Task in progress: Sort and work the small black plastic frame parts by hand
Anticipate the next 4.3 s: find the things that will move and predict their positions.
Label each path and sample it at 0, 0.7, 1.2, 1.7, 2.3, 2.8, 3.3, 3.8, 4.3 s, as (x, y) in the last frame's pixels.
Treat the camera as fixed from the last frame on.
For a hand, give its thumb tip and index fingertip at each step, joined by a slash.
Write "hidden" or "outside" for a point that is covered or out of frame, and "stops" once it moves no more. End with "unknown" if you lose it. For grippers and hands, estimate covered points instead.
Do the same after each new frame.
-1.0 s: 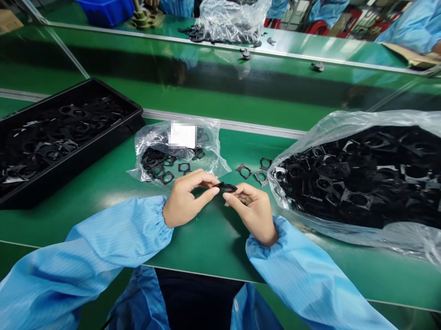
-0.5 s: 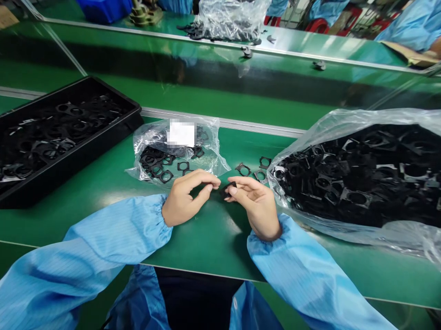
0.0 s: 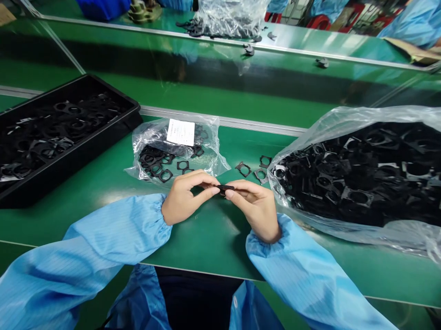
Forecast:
left hand: (219, 187)/(218, 187) (222, 189)/(218, 190) (221, 189)/(219, 192) (224, 190)/(216, 194) (227, 193)/(219, 196) (224, 193)/(217, 196) stops
right hand: (222, 191)/(226, 188) (220, 194)/(224, 190) (216, 191)/(222, 196) (217, 191)/(224, 195) (216, 192)/(222, 200) (216, 196)/(224, 200) stops

